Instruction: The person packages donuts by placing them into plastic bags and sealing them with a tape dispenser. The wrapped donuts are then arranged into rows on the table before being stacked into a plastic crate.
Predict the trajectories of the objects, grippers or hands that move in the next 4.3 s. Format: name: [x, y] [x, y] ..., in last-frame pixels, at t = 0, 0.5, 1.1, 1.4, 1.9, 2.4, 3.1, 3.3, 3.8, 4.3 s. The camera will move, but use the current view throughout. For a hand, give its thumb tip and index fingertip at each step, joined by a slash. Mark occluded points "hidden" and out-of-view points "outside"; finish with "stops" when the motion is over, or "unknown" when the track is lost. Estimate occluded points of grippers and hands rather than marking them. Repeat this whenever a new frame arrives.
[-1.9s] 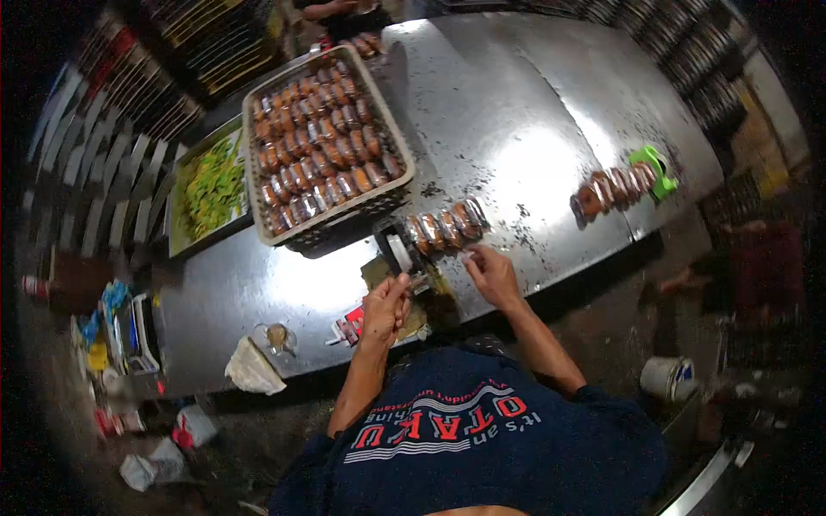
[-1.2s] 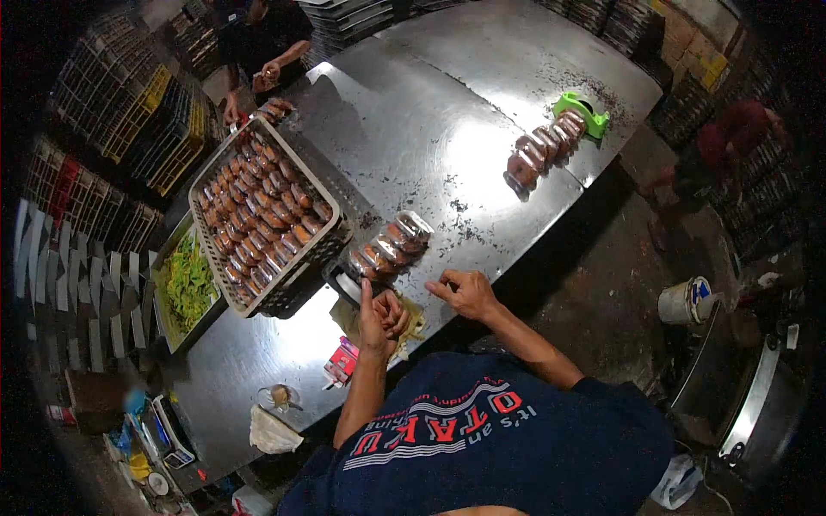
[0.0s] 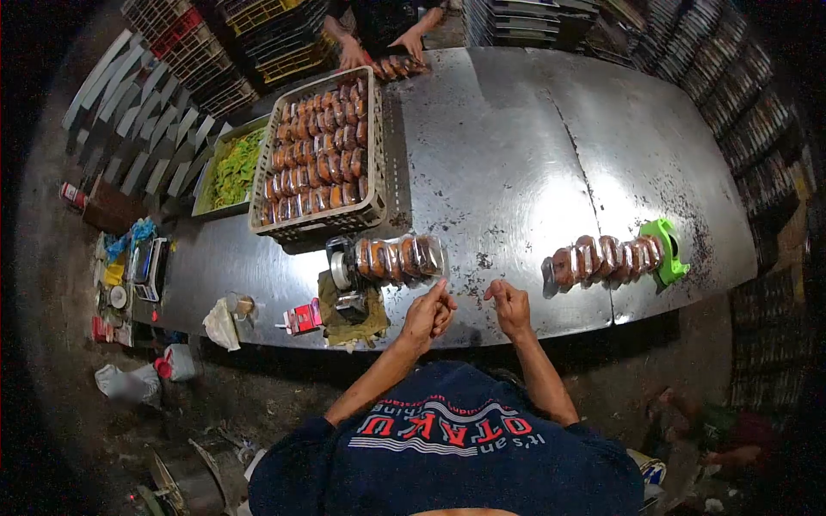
left hand: [438, 279]/[452, 307] [380, 277]/[377, 276] [391, 254]/[365, 237] [401, 248]/[371, 237] [403, 249]/[385, 239] [399, 264]/[377, 247] [389, 268]/[363, 252] [390, 267]/[363, 251] [399, 270]/[371, 252] [400, 269]/[372, 252]
right hand: [494, 281]/[489, 297] [449, 281]/[472, 265] [389, 265]/[420, 232] [395, 258]/[430, 228] [406, 259]/[443, 231] [404, 269]/[451, 242] [391, 270]/[432, 244] [392, 268]/[434, 244] [397, 270]/[435, 246] [399, 269]/[434, 246]

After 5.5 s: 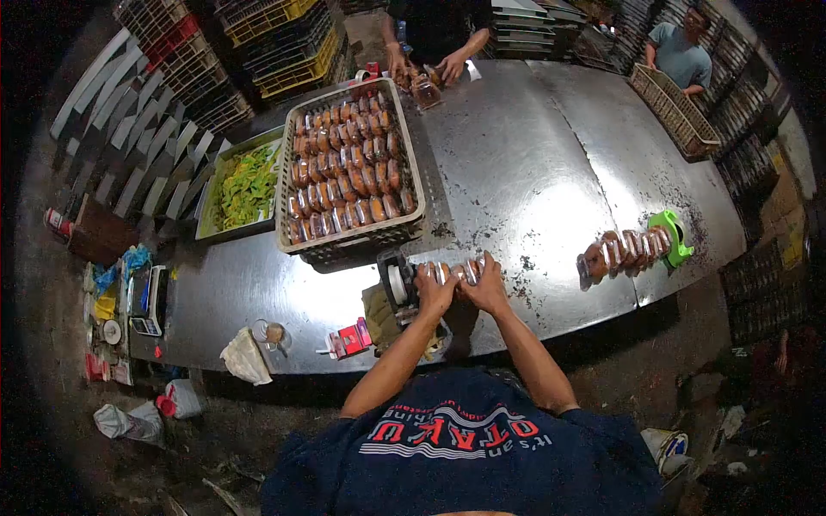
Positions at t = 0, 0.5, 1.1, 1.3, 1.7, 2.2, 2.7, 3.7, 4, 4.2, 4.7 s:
row of wrapped donuts: [453, 273] [454, 273] [455, 272] [454, 271] [456, 272] [457, 272] [461, 276] [475, 293] [477, 296] stops
left hand: [455, 281]/[420, 265] [457, 278]/[419, 266] [456, 276]/[425, 265] [457, 274]/[423, 263] [457, 274]/[425, 266] [454, 275]/[423, 264] [455, 283]/[426, 264] [470, 297]/[443, 278] [470, 299]/[446, 282] stops
right hand: [460, 280]/[489, 252] [460, 278]/[489, 252] [459, 279]/[488, 252] [459, 279]/[491, 251] [456, 281]/[480, 247] [462, 291]/[472, 259] [467, 292]/[478, 262] [482, 307]/[499, 277] [485, 310]/[500, 281] stops

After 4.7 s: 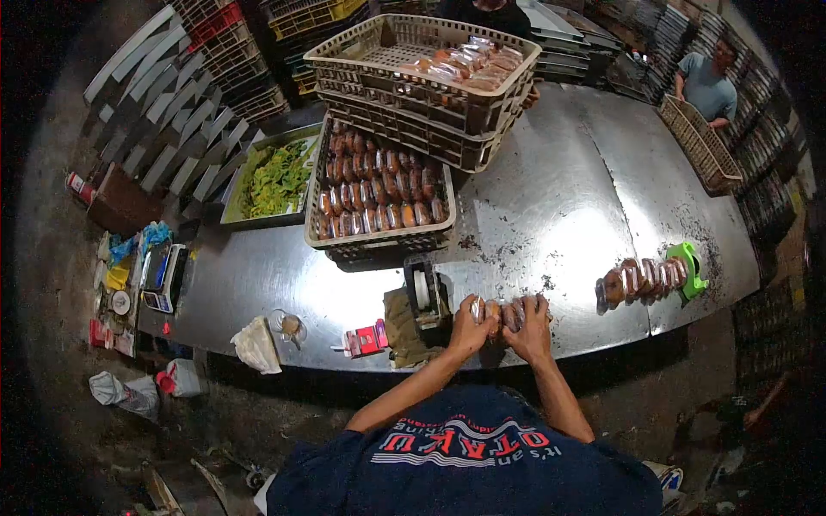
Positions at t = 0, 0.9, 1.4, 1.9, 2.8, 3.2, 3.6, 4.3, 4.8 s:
row of wrapped donuts: [501, 313] [496, 301] [514, 292] [496, 290] [510, 288] [519, 288] [517, 294] [478, 293] [386, 187]
left hand: [493, 316]/[473, 297] [492, 308]/[459, 286] [509, 300]/[478, 282] [493, 298]/[453, 287] [504, 297]/[470, 281] [514, 298]/[475, 286] [513, 304]/[476, 294] [474, 305]/[437, 279] [386, 227]/[318, 164]
right hand: [507, 328]/[523, 299] [501, 314]/[519, 283] [522, 304]/[535, 276] [502, 304]/[509, 274] [514, 303]/[526, 268] [525, 303]/[534, 272] [525, 307]/[532, 274] [482, 310]/[497, 271] [406, 210]/[425, 147]

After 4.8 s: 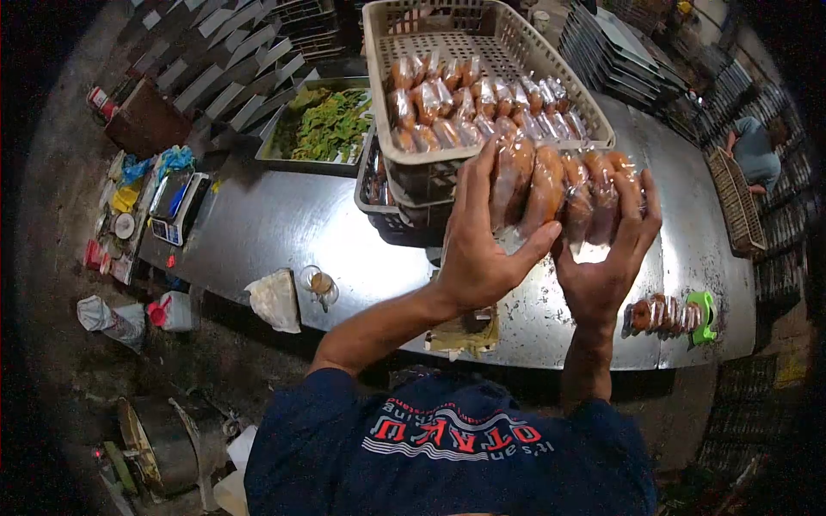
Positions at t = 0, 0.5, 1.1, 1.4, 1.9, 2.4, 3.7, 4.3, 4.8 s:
row of wrapped donuts: [565, 191] [521, 4] [482, 67] stops
single wrapped donut: [638, 316] [638, 316] [638, 316] [638, 316] [638, 316] [638, 316] [432, 95] [481, 15] [479, 37]
single wrapped donut: [656, 312] [656, 312] [656, 312] [656, 312] [656, 312] [656, 312] [678, 255] outside outside
left hand: [551, 232]/[495, 136] outside [471, 63]/[469, 66] [468, 57]/[452, 40] [504, 38]/[488, 12] [652, 308]/[657, 282] [463, 140]/[448, 42] [486, 34]/outside [482, 26]/[480, 18]
right hand: [566, 218]/[624, 173] [527, 8]/outside [494, 61]/[497, 35] [502, 69]/[505, 63] [635, 171]/[625, 139] [667, 335]/[669, 328] [673, 263]/[692, 241] outside outside

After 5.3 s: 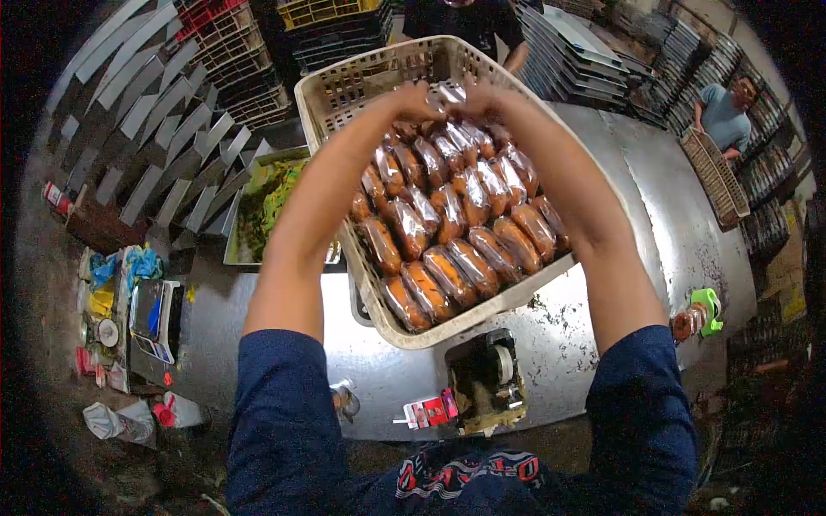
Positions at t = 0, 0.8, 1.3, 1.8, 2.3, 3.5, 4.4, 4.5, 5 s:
small bunch of wrapped donuts: [688, 321] [697, 324] [687, 320] [680, 314] [607, 40] [367, 101] hidden hidden hidden
left hand: [442, 120]/[428, 88] [664, 391]/[676, 354] [696, 333]/[685, 319] [686, 334]/[676, 301] [633, 85]/[574, 11] [352, 96]/[340, 94] [415, 380]/[403, 351] [448, 404]/[444, 380] [537, 451]/[546, 424]
right hand: [451, 105]/[467, 64] [707, 324]/[718, 311] [691, 322]/[702, 305] [680, 321]/[696, 310] [595, 68]/[666, 16] [341, 95]/[380, 79] [736, 379]/[716, 338] [693, 361]/[670, 351] [611, 406]/[599, 407]

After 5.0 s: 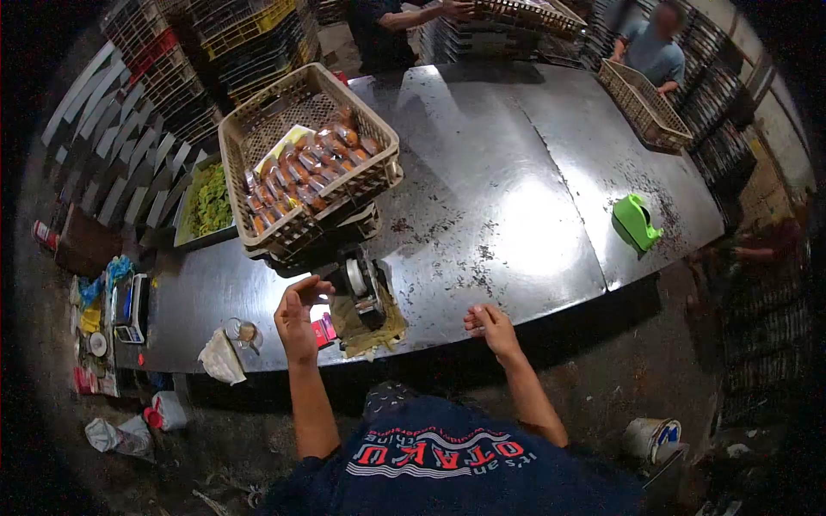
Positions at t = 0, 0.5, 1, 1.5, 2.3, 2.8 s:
left hand: [287, 291]/[314, 279] [268, 305]/[313, 292] [279, 307]/[297, 304] [265, 321]/[283, 332] [303, 341]/[309, 335] [319, 349]/[321, 346]
right hand: [477, 307]/[469, 313] [458, 323]/[455, 326] [437, 334]/[438, 334] [393, 365]/[405, 355] [387, 377]/[400, 362] [463, 394]/[471, 395]

